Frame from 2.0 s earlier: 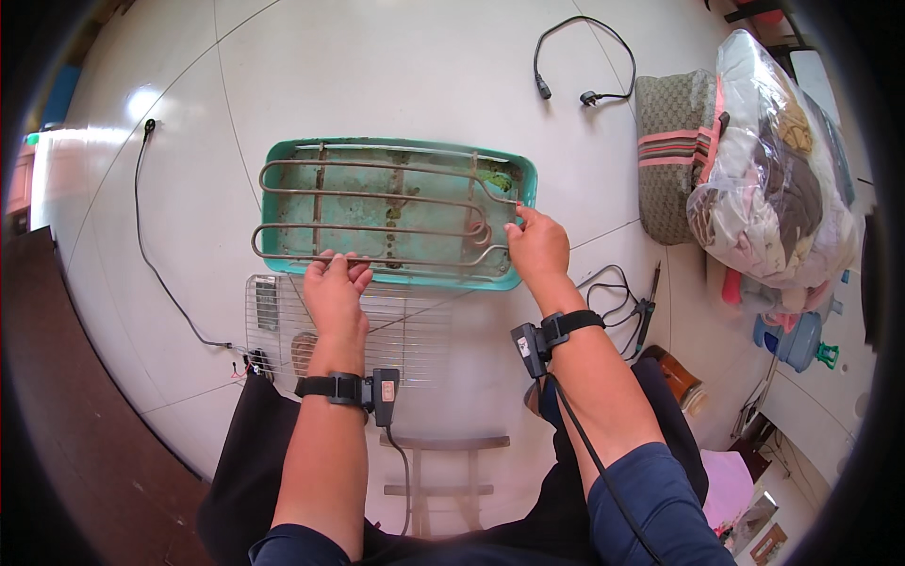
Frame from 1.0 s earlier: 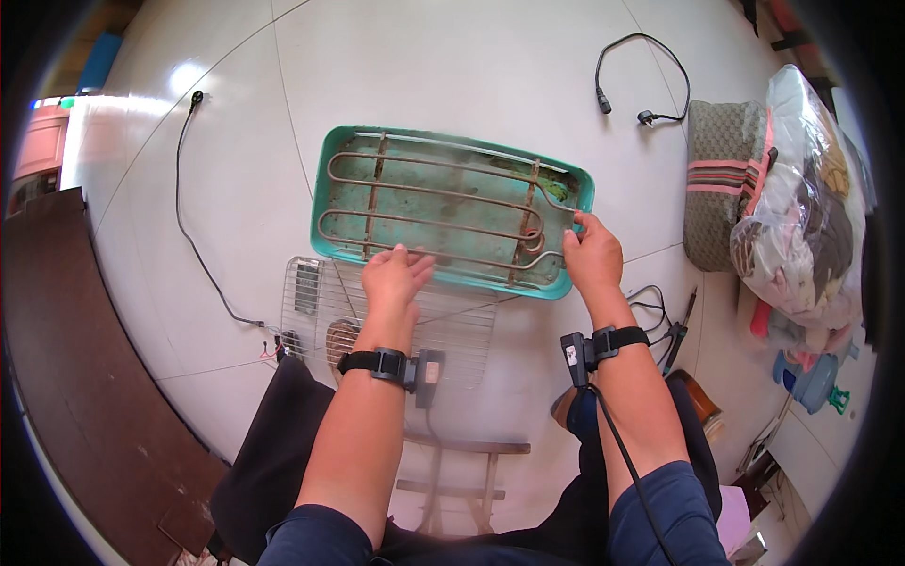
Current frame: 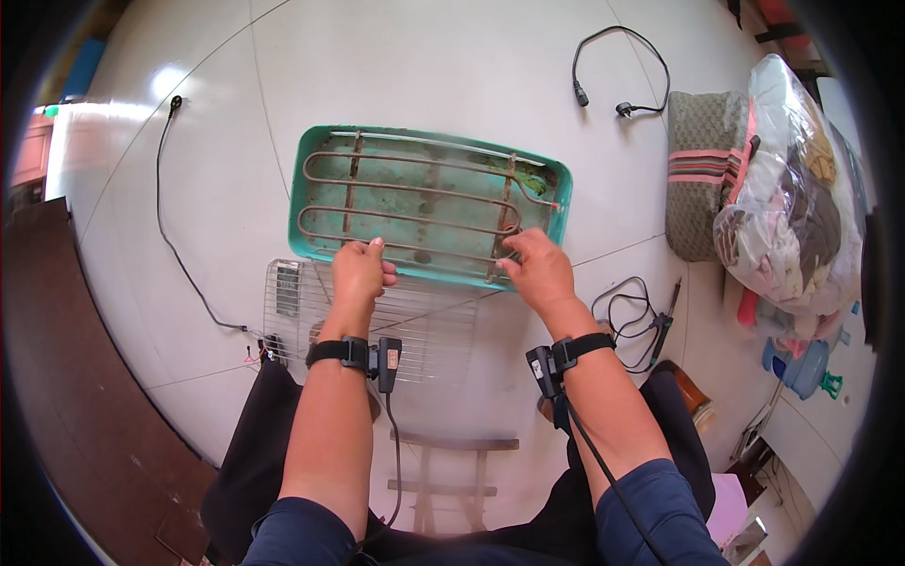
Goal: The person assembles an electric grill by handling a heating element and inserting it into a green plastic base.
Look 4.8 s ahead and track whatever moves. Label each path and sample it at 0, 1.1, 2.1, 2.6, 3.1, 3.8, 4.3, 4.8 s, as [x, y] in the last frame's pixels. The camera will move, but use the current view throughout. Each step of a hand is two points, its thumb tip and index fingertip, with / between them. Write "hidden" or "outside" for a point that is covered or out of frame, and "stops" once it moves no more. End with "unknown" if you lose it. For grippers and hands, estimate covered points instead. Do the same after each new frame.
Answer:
left hand: [380, 236]/[381, 250] [378, 230]/[368, 250] [379, 235]/[355, 252] [382, 237]/[358, 252] [383, 236]/[358, 253] [351, 241]/[337, 200] [350, 238]/[339, 197] [336, 211]/[333, 206]
right hand: [504, 259]/[510, 244] [501, 260]/[508, 252] [478, 248]/[483, 231] [419, 241]/[402, 210] [416, 243]/[399, 213] [417, 242]/[398, 217] [422, 244]/[399, 215] [432, 232]/[426, 207]

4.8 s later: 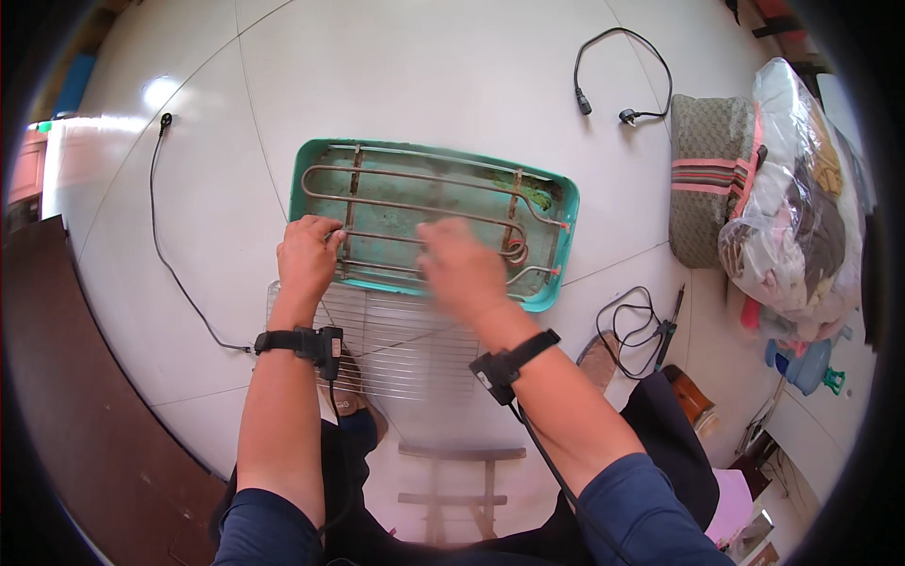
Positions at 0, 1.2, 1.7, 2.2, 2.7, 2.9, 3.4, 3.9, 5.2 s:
left hand: [337, 231]/[334, 225] [325, 229]/[317, 216] [275, 229]/[274, 218] [233, 187]/[230, 175] [30, 262]/[39, 199] outside [524, 548]/[510, 538] [518, 530]/[513, 522] [481, 450]/[471, 428]
right hand: [437, 251]/[430, 226] [524, 229]/[523, 226] [522, 226]/[521, 221] [571, 191]/[570, 190] [773, 247]/[759, 215] [755, 371]/[752, 323] [686, 381]/[684, 346] [670, 375]/[672, 339] [772, 406]/[779, 361]

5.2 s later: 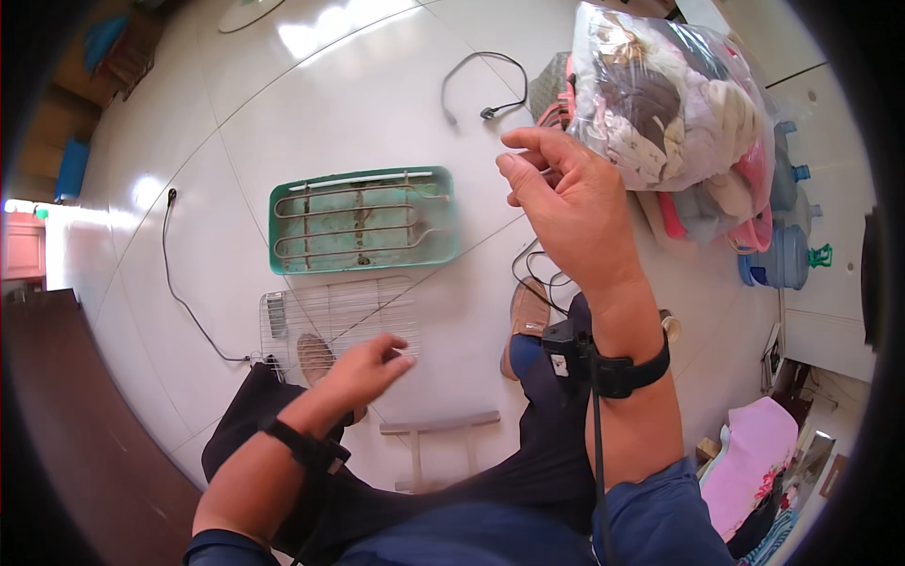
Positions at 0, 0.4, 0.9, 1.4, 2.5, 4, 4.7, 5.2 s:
looped metal heating element: [358, 222] [358, 222] [355, 221] [315, 150] [239, 270] [206, 274] stops
green plastic grill base: [363, 219] [363, 219] [363, 219] [363, 219] [363, 219] [330, 175] [251, 142] [281, 137]
small red tape roll: [420, 233] [420, 233] [420, 233] [420, 233] [420, 233] [394, 203] [404, 277] [372, 280]
left hand: [410, 359]/[403, 348] [410, 260]/[401, 251] [402, 260]/[397, 255] [304, 140]/[304, 141] [237, 324]/[240, 319] [228, 223]/[231, 218] [79, 222]/[94, 208] [153, 213]/[189, 204]
right hand: [510, 162]/[512, 145] [562, 163]/[562, 145] [521, 166]/[524, 143] [491, 167]/[494, 145] [453, 181]/[451, 160] [490, 173]/[497, 150] [519, 137]/[480, 141] [457, 163]/[438, 151]

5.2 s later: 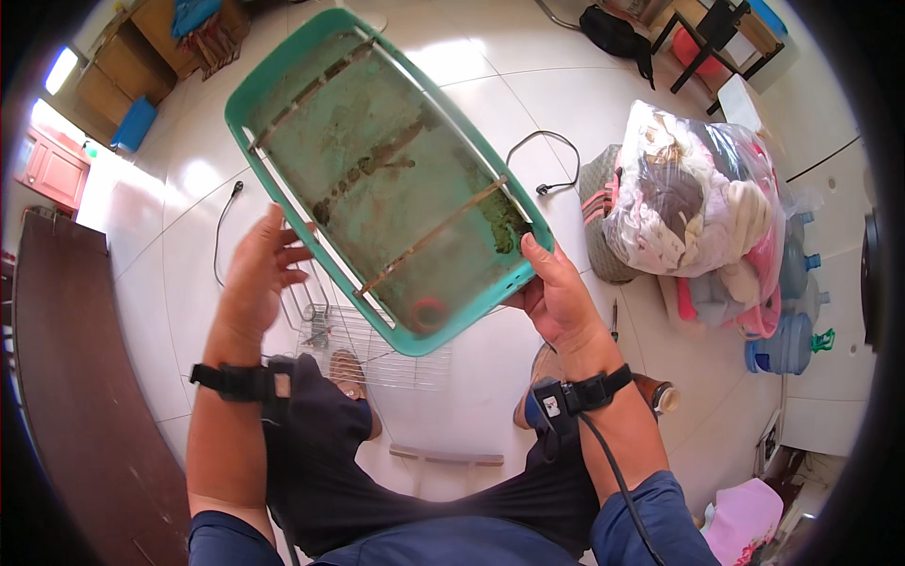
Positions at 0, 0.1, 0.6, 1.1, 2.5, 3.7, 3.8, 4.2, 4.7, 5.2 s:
looped metal heating element: [300, 290] [300, 290] [300, 290] [300, 290] [300, 290] [300, 290] [300, 290] [283, 267] [285, 263] [273, 252]
green plastic grill base: [382, 177] [380, 160] [365, 162] [351, 157] [376, 172] [483, 195] [491, 196] [506, 213] stops
small red tape roll: [428, 313] [426, 301] [404, 309] [396, 310] [394, 332] [412, 283] [427, 285] [459, 310] [459, 315] [440, 300]
left hand: [273, 202]/[295, 207] [304, 221]/[325, 220] [305, 225]/[343, 237] [288, 227]/[319, 259] [305, 235]/[342, 229] [249, 306]/[254, 315] [277, 328]/[278, 333] [309, 341]/[300, 341] [314, 338]/[304, 339] [291, 317]/[290, 318]
right hand: [527, 233]/[510, 221] [529, 232]/[511, 218] [522, 235]/[491, 229] [514, 238]/[482, 230] [531, 217]/[494, 215] [536, 216]/[522, 215] [538, 214]/[525, 217] [533, 214]/[524, 225] [531, 210]/[525, 223] [541, 209]/[530, 221]

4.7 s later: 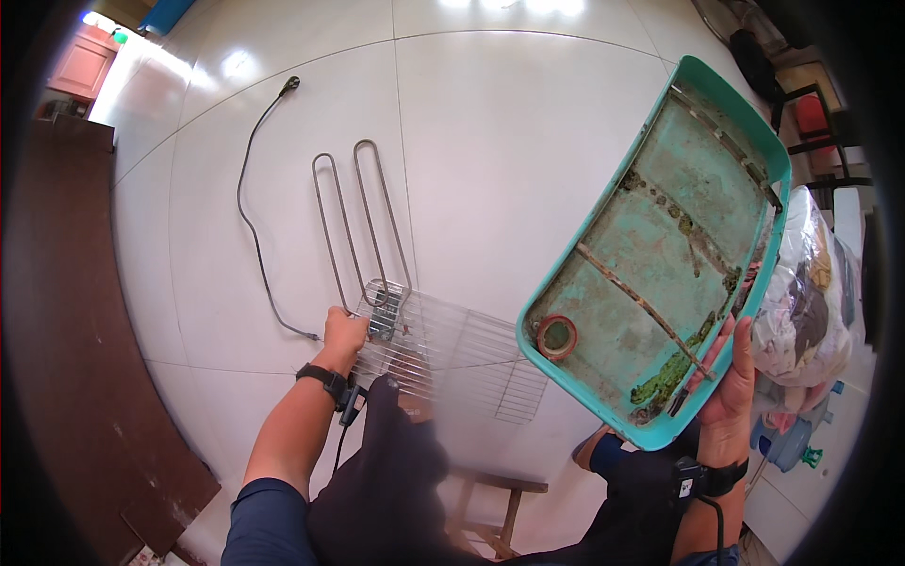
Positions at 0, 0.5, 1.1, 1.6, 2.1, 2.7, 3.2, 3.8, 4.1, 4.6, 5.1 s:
looped metal heating element: [361, 233] [362, 237] [439, 366] outside outside outside outside outside outside outside outside
green plastic grill base: [665, 252] [675, 259] [742, 273] [798, 287] [812, 266] [829, 273] [837, 279] [847, 281] [860, 284] hidden hidden
small red tape roll: [556, 335] [547, 319] [542, 266] [616, 296] [635, 286] [662, 286] [685, 288] [699, 279] [719, 284] [723, 287] [615, 417]
left hand: [364, 316]/[350, 311] [346, 297]/[343, 294] [192, 355]/[215, 332] [236, 504]/[251, 480] [273, 549]/[272, 520] [430, 530]/[423, 508] [453, 537]/[445, 514] [442, 533]/[434, 508] [416, 534]/[408, 514] [494, 535]/[488, 508] [414, 539]/[409, 516]
right hand: [746, 315]/[727, 319] [755, 320]/[737, 323] [787, 344]/[765, 311] [790, 355]/[784, 331] [792, 353]/[803, 321] [801, 364]/[818, 327] [811, 357]/[826, 334] [817, 361]/[836, 334] [821, 370]/[845, 347] unknown

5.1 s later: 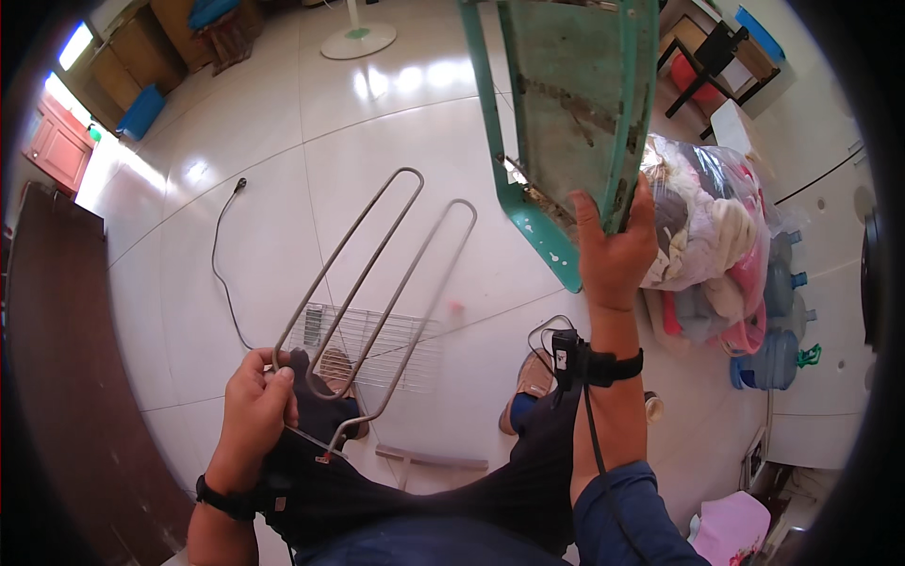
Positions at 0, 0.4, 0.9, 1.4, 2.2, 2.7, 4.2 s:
looped metal heating element: [375, 297] [364, 266] [348, 276] [333, 274] [342, 345] [235, 188] [391, 153]
green plastic grill base: [566, 113] [405, 119] [374, 176] [482, 156] [547, 178] [523, 178] [435, 208]
left hand: [286, 365]/[287, 358] [286, 334]/[285, 325] [278, 326]/[274, 316] [264, 332]/[263, 324] [210, 434]/[215, 421] [193, 327]/[212, 323] [319, 200]/[352, 199]
right hand: [569, 193]/[631, 167] [510, 223]/[554, 173] [487, 237]/[508, 191] [524, 211]/[560, 180] [619, 193]/[595, 184] [603, 192]/[579, 181] [510, 221]/[492, 218]

